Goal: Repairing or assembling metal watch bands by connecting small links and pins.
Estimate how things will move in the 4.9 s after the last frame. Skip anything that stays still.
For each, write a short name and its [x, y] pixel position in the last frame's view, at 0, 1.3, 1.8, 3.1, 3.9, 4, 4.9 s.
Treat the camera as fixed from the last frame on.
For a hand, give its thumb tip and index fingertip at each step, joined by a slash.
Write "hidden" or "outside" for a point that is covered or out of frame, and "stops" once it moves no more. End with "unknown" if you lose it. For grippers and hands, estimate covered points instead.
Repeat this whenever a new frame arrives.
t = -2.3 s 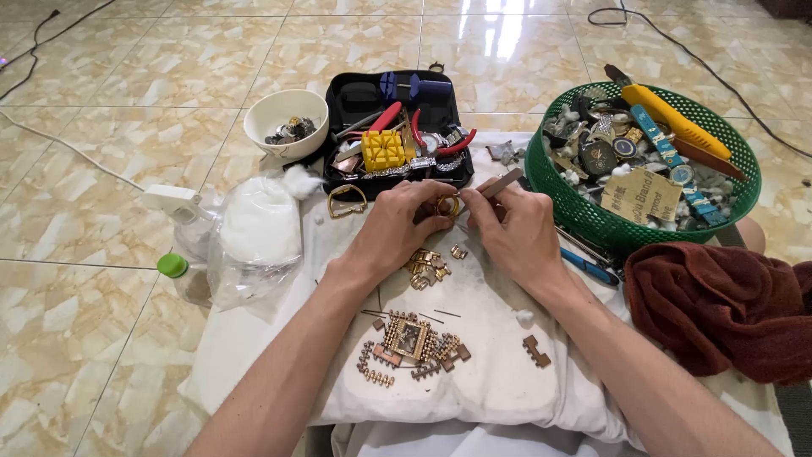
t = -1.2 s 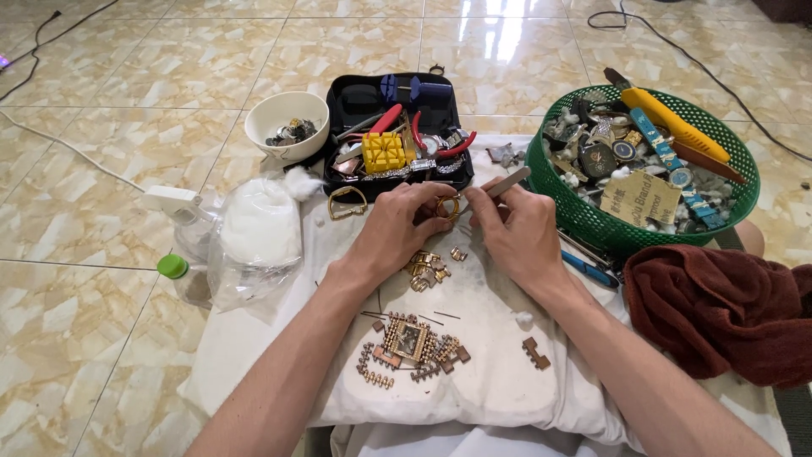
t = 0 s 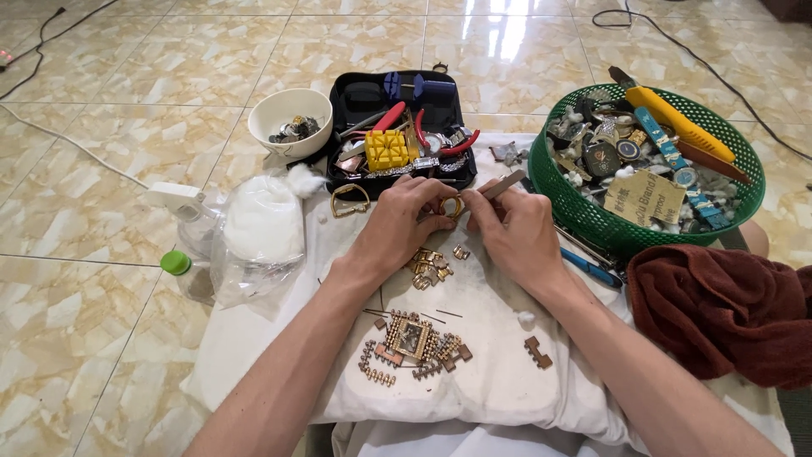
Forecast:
round gold watch case: [450, 206] [450, 207] [450, 204] [427, 185] stops
metal tweezers: [494, 190] [496, 193] [503, 189] [476, 258] stops
left hand: [458, 221]/[457, 191] [457, 221]/[456, 192] [459, 220]/[458, 187] [444, 207]/[432, 169] [446, 208]/[438, 167] stops
right hand: [469, 194]/[469, 216] [469, 195]/[471, 218] [478, 189]/[475, 203] [499, 209]/[503, 202] [493, 195]/[487, 177] [508, 192]/[503, 180] [513, 174]/[495, 169]

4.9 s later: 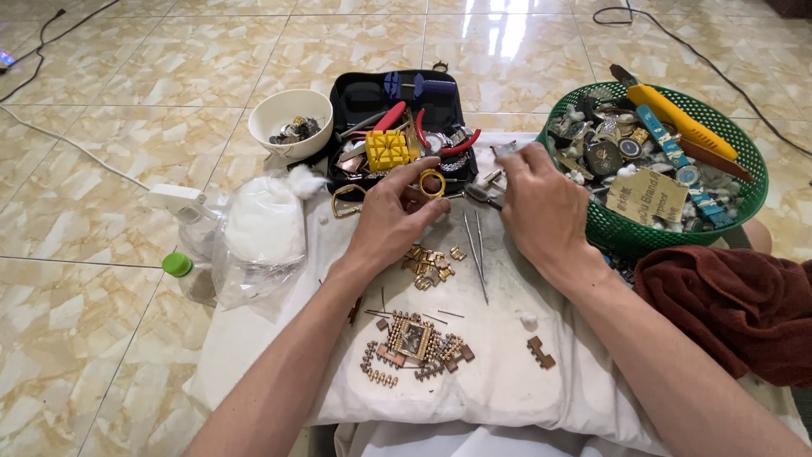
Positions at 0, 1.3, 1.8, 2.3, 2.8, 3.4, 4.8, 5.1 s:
round gold watch case: [431, 183] [460, 204] [462, 209] [464, 206] [463, 205] [464, 206] [464, 199] [461, 199]
small dark sandpaper strip: [502, 152] [474, 189] hidden hidden hidden hidden hidden hidden
left hand: [446, 204]/[438, 163] [463, 229]/[466, 180] [467, 230]/[467, 178] [468, 229]/[463, 182] [470, 222]/[466, 182] [472, 225]/[478, 180] [467, 209]/[466, 183] [466, 204]/[470, 194]
right hand: [515, 174]/[497, 168] [473, 203]/[481, 195] [467, 212]/[479, 200] [475, 211]/[481, 194] [471, 205]/[474, 192] [468, 204]/[474, 204] [471, 198]/[476, 199] [469, 196]/[472, 197]

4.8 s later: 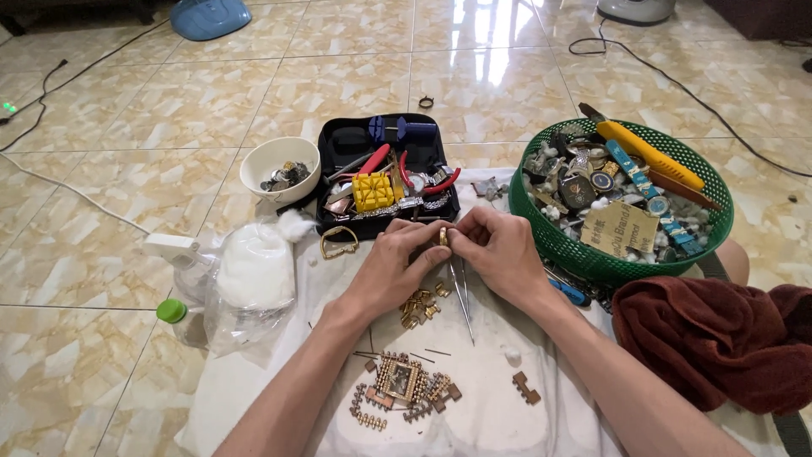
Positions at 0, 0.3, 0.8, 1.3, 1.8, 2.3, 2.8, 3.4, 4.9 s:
left hand: [447, 248]/[445, 221] [445, 243]/[450, 231] [445, 261]/[452, 222] [449, 244]/[452, 234] [440, 259]/[449, 217] [447, 244]/[446, 220] [445, 246]/[443, 214] [442, 232]/[451, 225] [445, 245]/[448, 222]

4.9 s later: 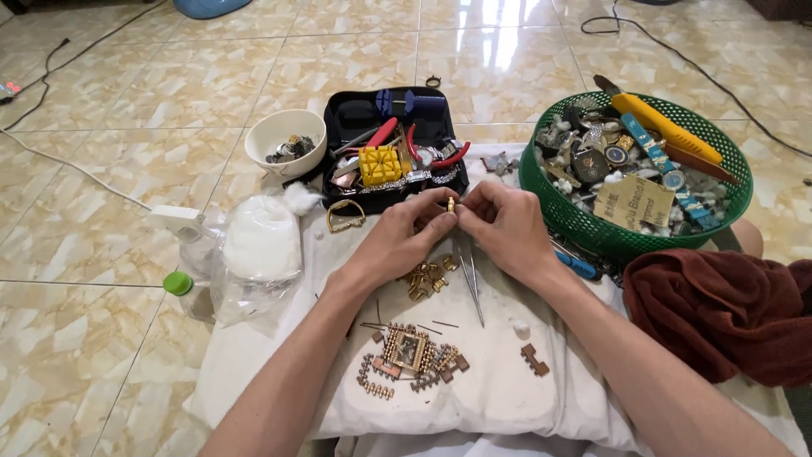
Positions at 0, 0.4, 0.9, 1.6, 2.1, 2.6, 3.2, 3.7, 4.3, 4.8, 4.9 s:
round gold watch case: [450, 206] [449, 207] [451, 212] [448, 206] [447, 213] [445, 204] [446, 209] [449, 215] [431, 192] [410, 185] [409, 187]
small dark sandpaper strip: hidden hidden hidden hidden hidden hidden hidden [463, 199] [462, 201] [443, 238] [444, 240]
left hand: [454, 216]/[457, 194] [454, 219]/[457, 192] [453, 206]/[461, 202] [456, 205]/[466, 203] [453, 230]/[455, 195] [455, 214]/[455, 199] [458, 227]/[455, 193] [456, 226]/[461, 198] [442, 212]/[429, 176] [424, 202]/[407, 173] [416, 202]/[403, 173]
right hand: [457, 211]/[463, 210] [454, 211]/[463, 213] [456, 205]/[462, 206] [458, 200]/[465, 204] [454, 211]/[461, 213] [461, 202]/[466, 205] [458, 204]/[458, 203] [457, 218]/[462, 225] [472, 198]/[473, 199] [447, 241]/[456, 238] [446, 239]/[460, 240]

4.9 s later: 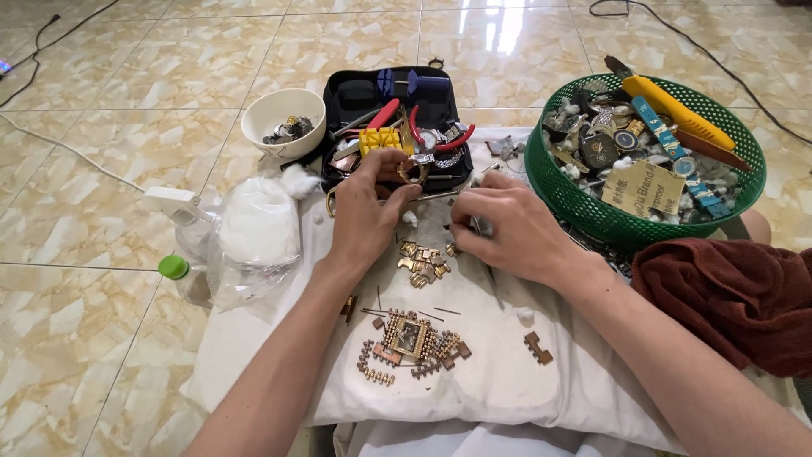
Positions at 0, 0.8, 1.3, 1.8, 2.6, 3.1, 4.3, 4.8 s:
round gold watch case: [412, 171] [397, 178] stops
metal tweezers: [491, 279] [491, 279] [491, 279] [491, 279] [490, 240] [492, 228] [463, 191] [464, 197]
small white cotton wad: [410, 218] [410, 218] [410, 218] hidden hidden [422, 178] [429, 178] [432, 182]
left hand: [419, 187]/[406, 157] [403, 190]/[388, 166] [399, 179]/[394, 169] [420, 213]/[420, 211] [407, 165]/[405, 171] [422, 176]/[426, 178] [430, 184]/[432, 168] [432, 186]/[436, 172]
right hand: [450, 226]/[464, 227] [482, 195]/[491, 198] [470, 204]/[475, 199] [503, 208]/[492, 196] [508, 208]/[507, 201] [486, 233]/[506, 237] [463, 203]/[459, 189] [464, 206]/[460, 196]

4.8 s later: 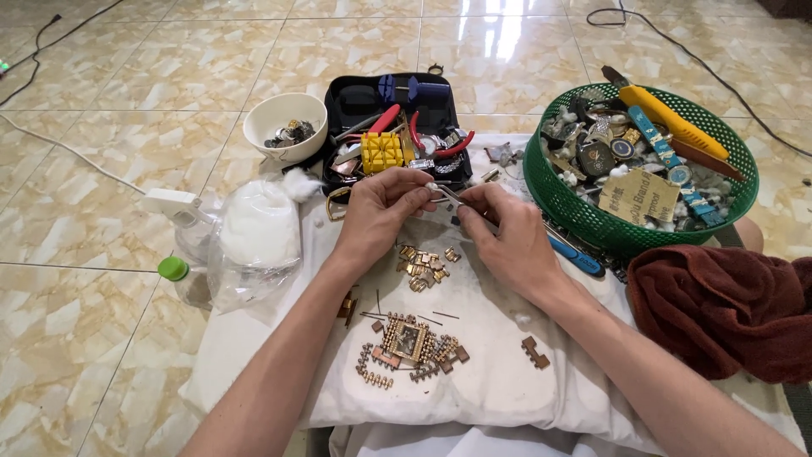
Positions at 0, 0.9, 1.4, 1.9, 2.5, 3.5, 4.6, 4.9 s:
metal tweezers: [464, 202] [291, 190] [213, 187] [191, 188] [197, 195] [306, 184] [416, 193] [414, 192]
small white cotton wad: [431, 187] [272, 180] hidden hidden hidden hidden [394, 184] [399, 188]
left hand: [431, 190]/[435, 177] [243, 207]/[160, 167] [226, 192]/[131, 167] [206, 207]/[128, 178] [212, 210]/[152, 184] [203, 155]/[194, 142] [398, 193]/[391, 171] [396, 195]/[390, 175]
right hand: [462, 211]/[459, 201] [307, 194]/[307, 190] [238, 195]/[246, 192] [213, 196]/[224, 198] [221, 201]/[229, 203] [335, 194]/[333, 187] [437, 198]/[434, 199] [433, 201]/[433, 196]

